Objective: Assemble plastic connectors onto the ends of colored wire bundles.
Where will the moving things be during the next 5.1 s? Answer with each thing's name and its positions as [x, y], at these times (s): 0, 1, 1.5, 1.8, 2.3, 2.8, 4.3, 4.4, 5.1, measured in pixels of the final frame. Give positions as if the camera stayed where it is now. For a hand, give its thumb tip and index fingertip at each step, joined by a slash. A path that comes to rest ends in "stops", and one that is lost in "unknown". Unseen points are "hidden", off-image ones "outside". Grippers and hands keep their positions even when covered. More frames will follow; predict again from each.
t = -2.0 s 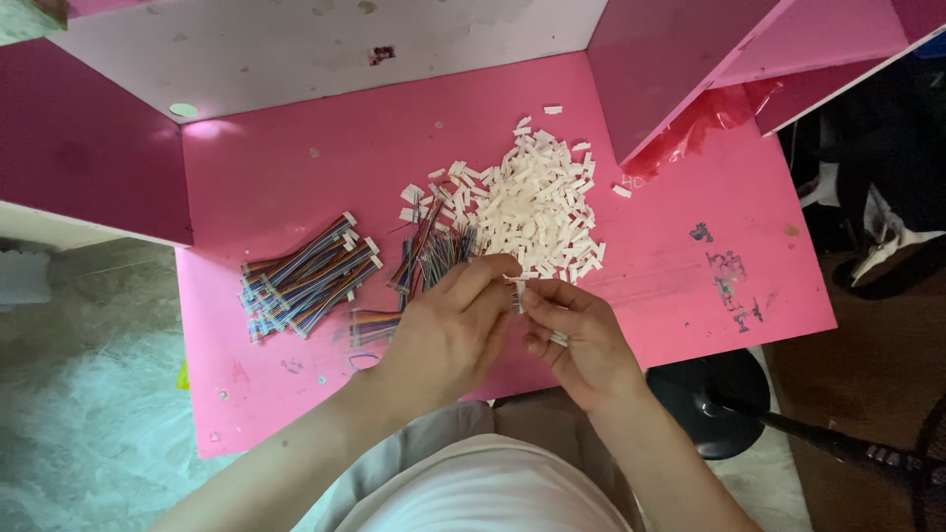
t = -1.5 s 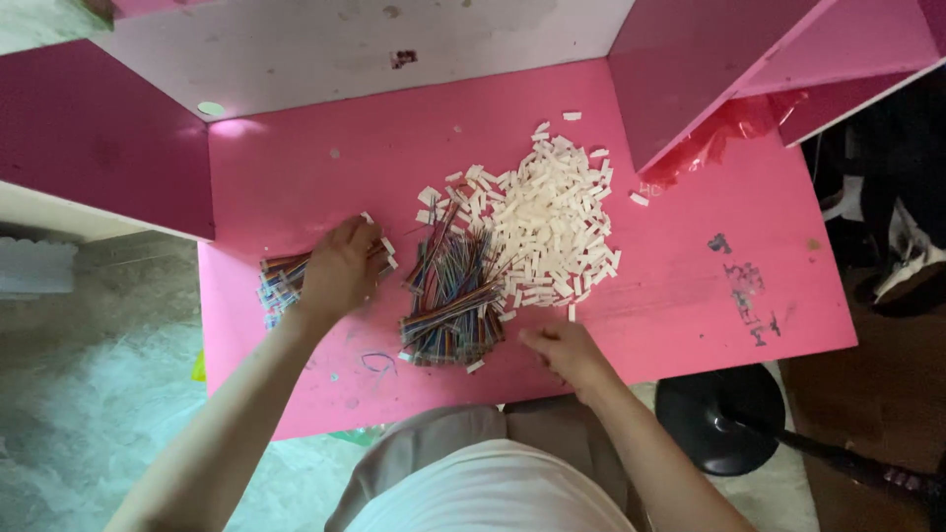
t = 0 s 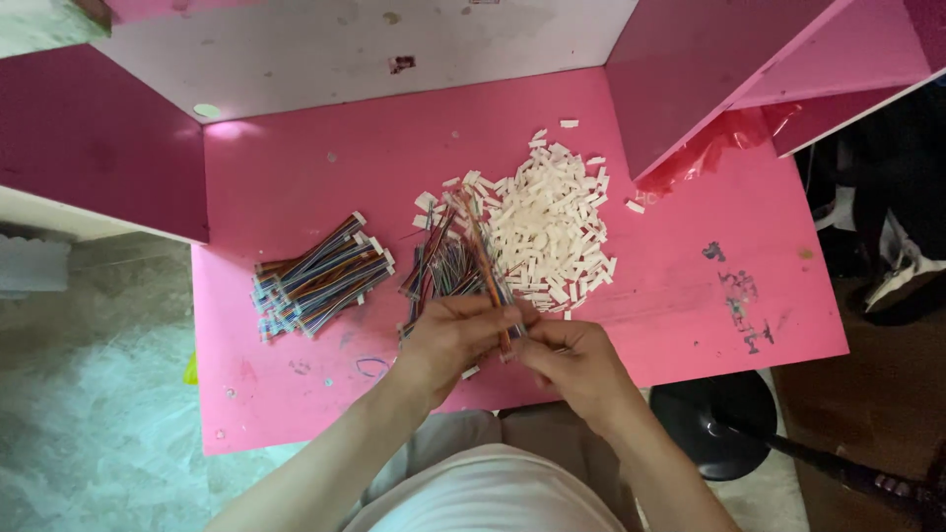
rainbow ribbon cable: [489, 276] [513, 375] [510, 375] [486, 367] [475, 365] [472, 370] [467, 383] [466, 383] [447, 381]
white plastic connector: hidden hidden hidden hidden [553, 353] [551, 352] [531, 353] stops
left hand: [511, 318]/[525, 313] [540, 330]/[539, 339] [546, 329]/[551, 340] [523, 316]/[532, 324] [512, 326]/[521, 328] [511, 326]/[520, 334] [513, 368]/[528, 364] [515, 370]/[524, 376] [504, 368]/[514, 366]
right hand: [522, 349]/[525, 368] [549, 284]/[564, 324] [538, 292]/[535, 310] [542, 289]/[541, 318] [532, 298]/[519, 328] [530, 296]/[529, 325] [541, 361]/[523, 347] [549, 370]/[528, 342] [546, 361]/[528, 338]

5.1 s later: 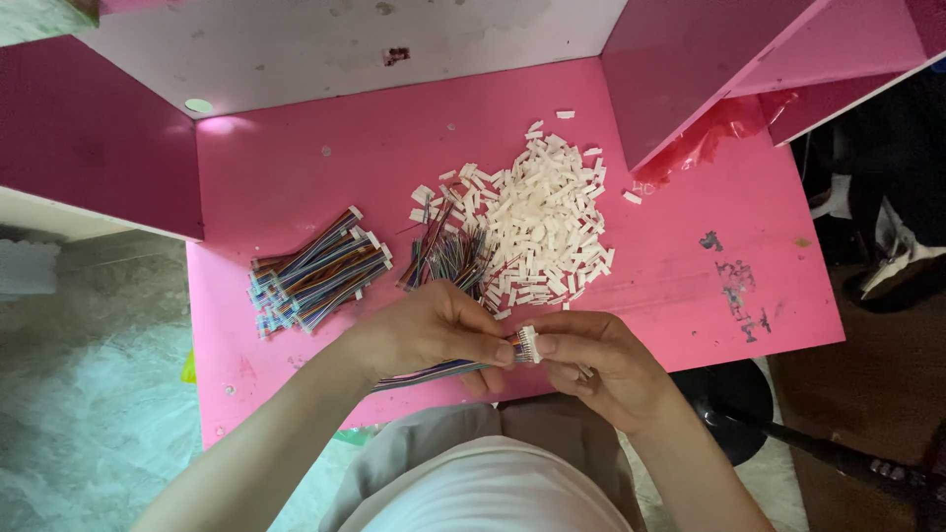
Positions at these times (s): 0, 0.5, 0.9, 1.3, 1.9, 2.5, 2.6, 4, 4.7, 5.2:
rainbow ribbon cable: [446, 368] [443, 365] [453, 361] [508, 345] [524, 334] [499, 336] [445, 319] [325, 238] stops
white plastic connector: [531, 344] [525, 341] [525, 348] [520, 345] [536, 332] [512, 336] [486, 317] [373, 233] stops
rainbow ribbon cable: hidden hidden hidden hidden hidden hidden hidden [477, 285] [493, 277] [490, 299]
white plastic connector: hidden hidden [576, 341] [565, 341] [578, 332] [554, 336] [554, 331] hidden hidden hidden
left hand: [504, 356]/[514, 353] [500, 355]/[509, 349] [498, 352]/[505, 350] [502, 355]/[506, 362] [510, 347]/[510, 369] [487, 340]/[489, 365] [447, 328]/[459, 333] [489, 335]/[452, 279] [506, 322]/[524, 330] [461, 233]/[485, 237]
right hand: [546, 348]/[527, 325] [538, 343]/[524, 328] [532, 356]/[524, 334] [524, 351]/[518, 337] [532, 337]/[530, 326] [512, 341]/[511, 330] [520, 328]/[514, 322] [499, 334]/[499, 352] [530, 355]/[529, 364] [534, 380]/[539, 397]

